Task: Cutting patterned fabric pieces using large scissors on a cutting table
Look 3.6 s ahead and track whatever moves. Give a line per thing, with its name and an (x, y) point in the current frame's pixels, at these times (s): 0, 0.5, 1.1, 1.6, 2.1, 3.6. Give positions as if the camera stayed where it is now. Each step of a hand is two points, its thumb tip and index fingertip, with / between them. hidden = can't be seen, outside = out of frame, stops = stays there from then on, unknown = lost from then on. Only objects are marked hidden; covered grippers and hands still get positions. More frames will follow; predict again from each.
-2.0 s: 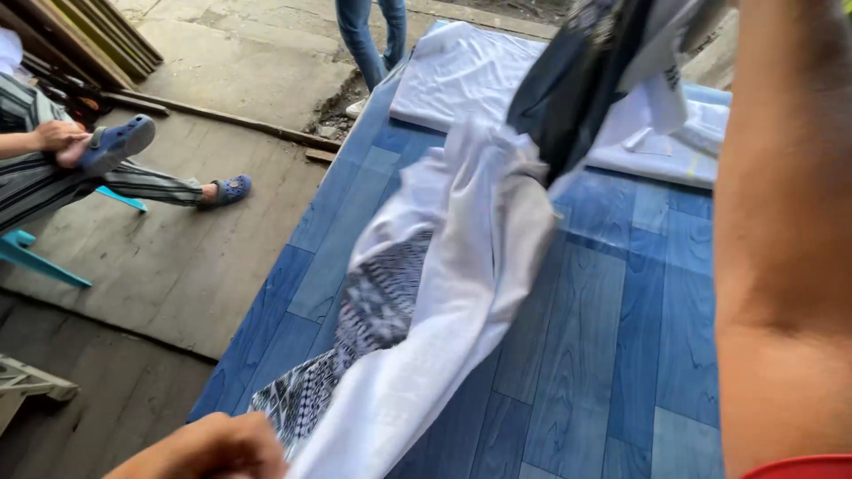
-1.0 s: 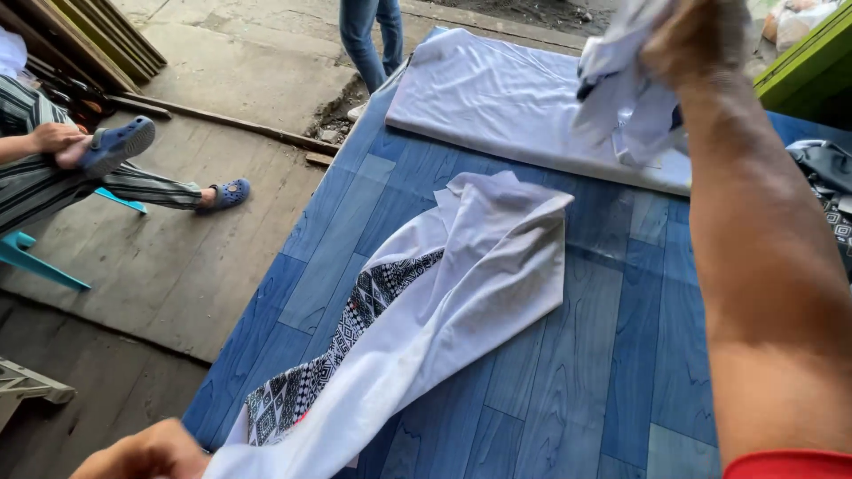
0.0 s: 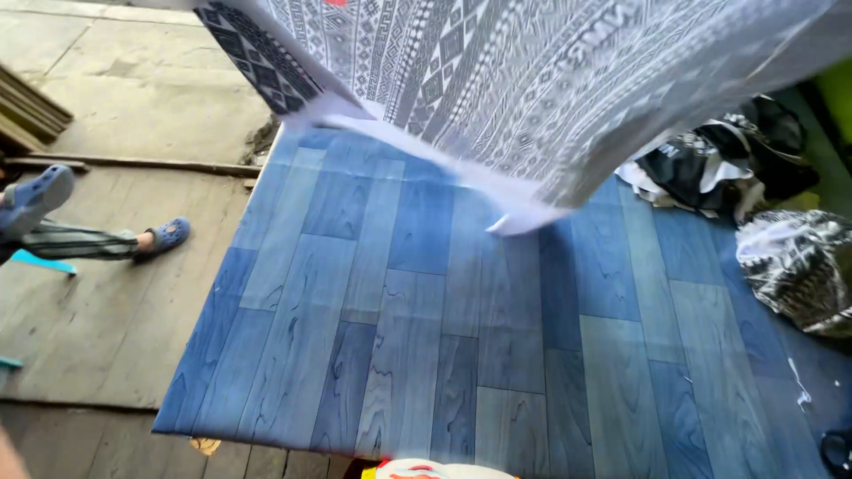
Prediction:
black-and-white patterned fabric with NMR1 print: (499, 87) (528, 234) (531, 276) (498, 292) stops
right hand: (794, 177)/(800, 163) (731, 357)/(707, 336) (768, 416)/(739, 396) (739, 437)/(715, 425) (515, 397)/(510, 366) (770, 430)/(776, 409)

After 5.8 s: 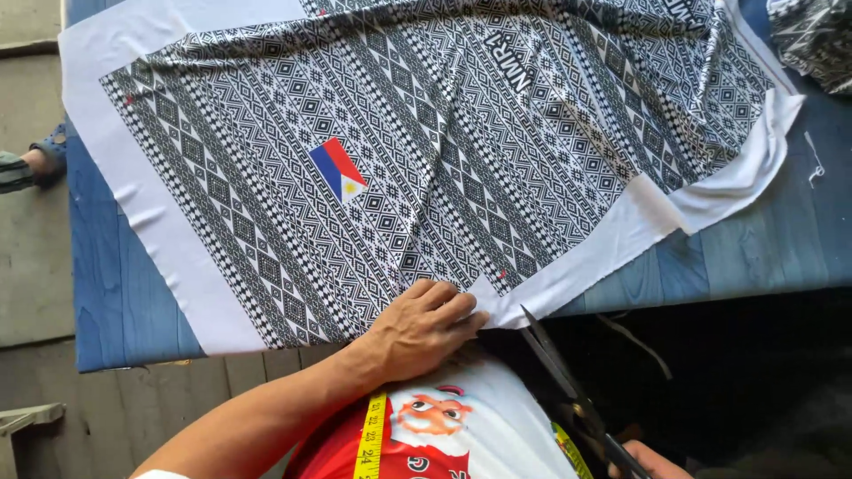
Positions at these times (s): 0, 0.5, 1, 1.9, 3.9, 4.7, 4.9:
black-and-white patterned fabric with NMR1 print: (433, 153) (434, 154) (433, 150) (430, 150) (416, 142) (412, 137) (409, 138)
large black scissors: hidden hidden hidden hidden (530, 333) (516, 311) (506, 297)

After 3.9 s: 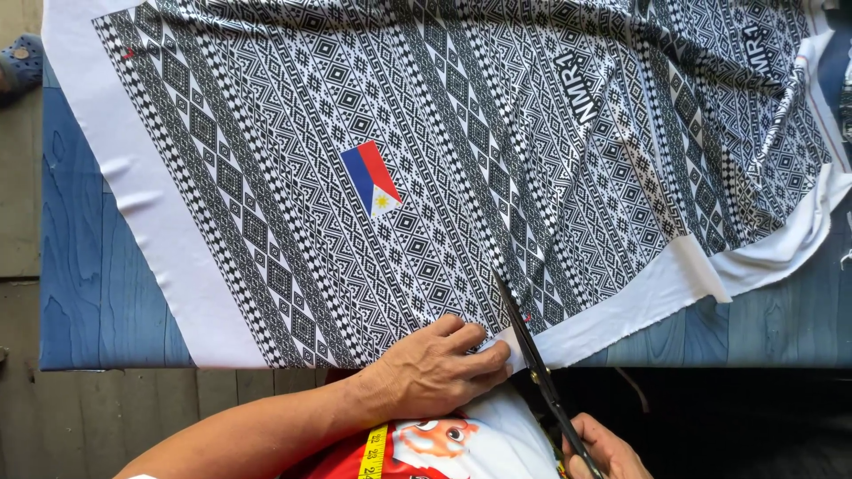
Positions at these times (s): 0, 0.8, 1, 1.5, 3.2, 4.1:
black-and-white patterned fabric with NMR1 print: (466, 166) (461, 159) (459, 160) (463, 157) (484, 147) (458, 132)
large black scissors: (542, 377) (537, 358) (531, 344) (529, 332) hidden (522, 330)
left hand: (489, 371)/(507, 364) (491, 373)/(506, 366) (494, 370)/(505, 367) (493, 371)/(498, 369) outside (364, 120)/(349, 41)
right hand: (565, 451)/(567, 452) (563, 436)/(565, 440) (558, 423)/(556, 425) (550, 409)/(557, 414) unknown

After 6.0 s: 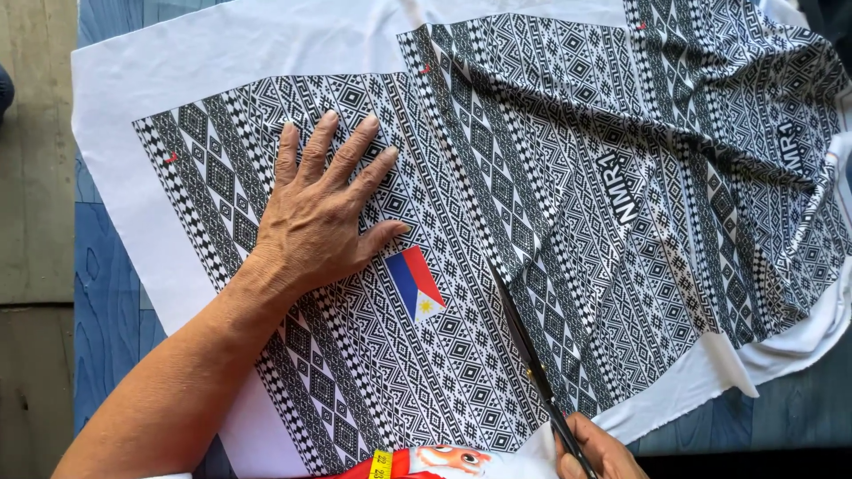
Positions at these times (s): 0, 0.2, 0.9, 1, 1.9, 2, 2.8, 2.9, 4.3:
large black scissors: (537, 370) (535, 368) (528, 349) (529, 350) (520, 328) (518, 320) (504, 294) (503, 293) (490, 257)
right hand: (556, 457)/(561, 457) (560, 452)/(558, 454) (554, 436)/(550, 434) (551, 435)/(550, 434) (548, 406)/(544, 417) (547, 404)/(540, 411) (531, 369)/(521, 386) (532, 367)/(520, 384) (513, 329)/(514, 347)

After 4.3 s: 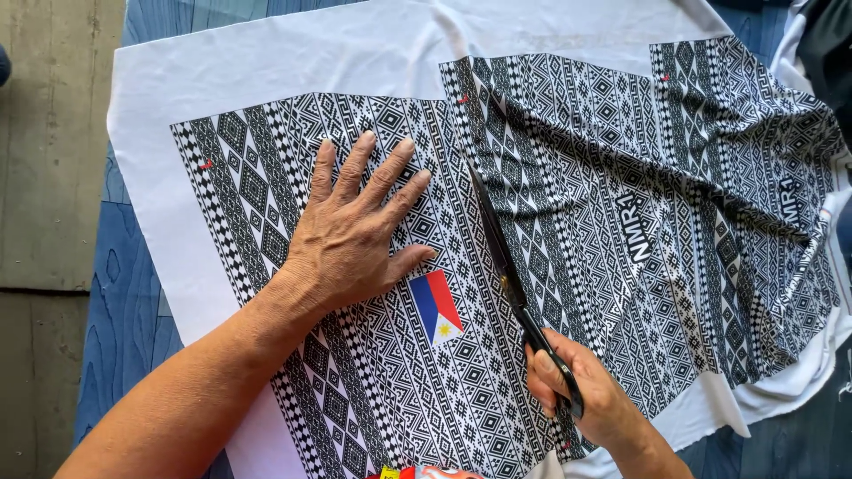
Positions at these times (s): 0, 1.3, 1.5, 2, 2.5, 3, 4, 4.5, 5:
black-and-white patterned fabric with NMR1 print: (519, 246) (513, 244) (516, 245) (513, 240) (515, 239) (515, 237) (552, 192) (658, 279) outside
patterned fabric panel with Philippine flag: hidden hidden hidden hidden hidden hidden hidden (367, 285) (345, 314)
large black scissors: (513, 283) (502, 248) (500, 239) (494, 232) (490, 215) (485, 205) (461, 121) (449, 106) (509, 283)
left hand: (436, 253)/(427, 171) (436, 256)/(428, 171) (436, 256)/(428, 171) (434, 255)/(427, 173) (436, 255)/(427, 172) (436, 255)/(427, 170) (434, 254)/(427, 171) (422, 251)/(425, 184) (361, 261)/(355, 252)
right hand: (534, 356)/(530, 373) (526, 314)/(533, 338) (524, 305)/(513, 325) (517, 301)/(530, 326) (512, 277)/(505, 301) (505, 271)/(512, 297) (484, 170)/(477, 209) (455, 140)/(463, 179) (530, 341)/(531, 357)

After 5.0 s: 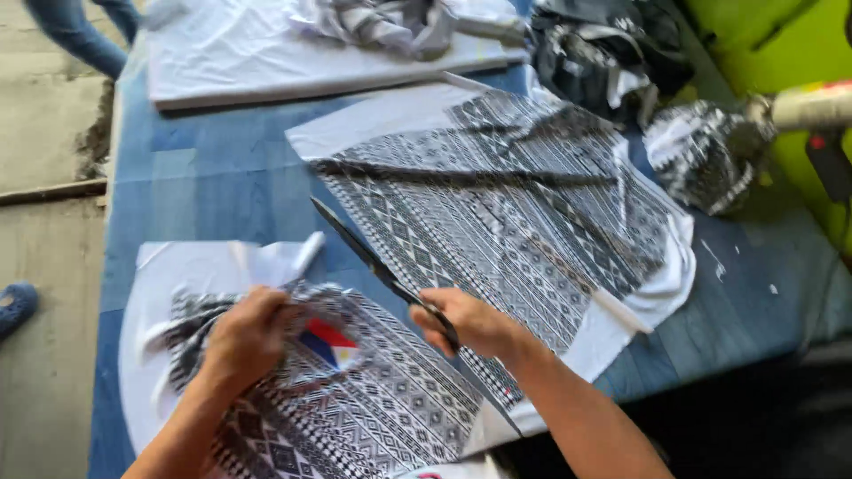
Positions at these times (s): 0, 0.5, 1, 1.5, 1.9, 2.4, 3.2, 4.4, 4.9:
black-and-white patterned fabric with NMR1 print: (513, 226) (513, 226) (513, 226) (561, 238) (517, 252) (499, 264) (458, 275) (471, 271) (458, 270)
patterned fabric panel with Philippine flag: (306, 373) (755, 304) (804, 172) (708, 185) stops
large black scissors: (386, 277) (602, 440) (599, 390) (596, 339) (529, 331) (544, 363) (620, 391) hidden hidden
left hand: (293, 311)/(288, 307) (829, 131)/(782, 153) (730, 127)/(729, 115) (418, 291)/(398, 238) (406, 329)/(384, 275) (403, 292)/(385, 238) (479, 445)/(495, 397) (563, 345)/(575, 320) (517, 448)/(530, 427)
right hand: (413, 309)/(429, 327) outside unknown

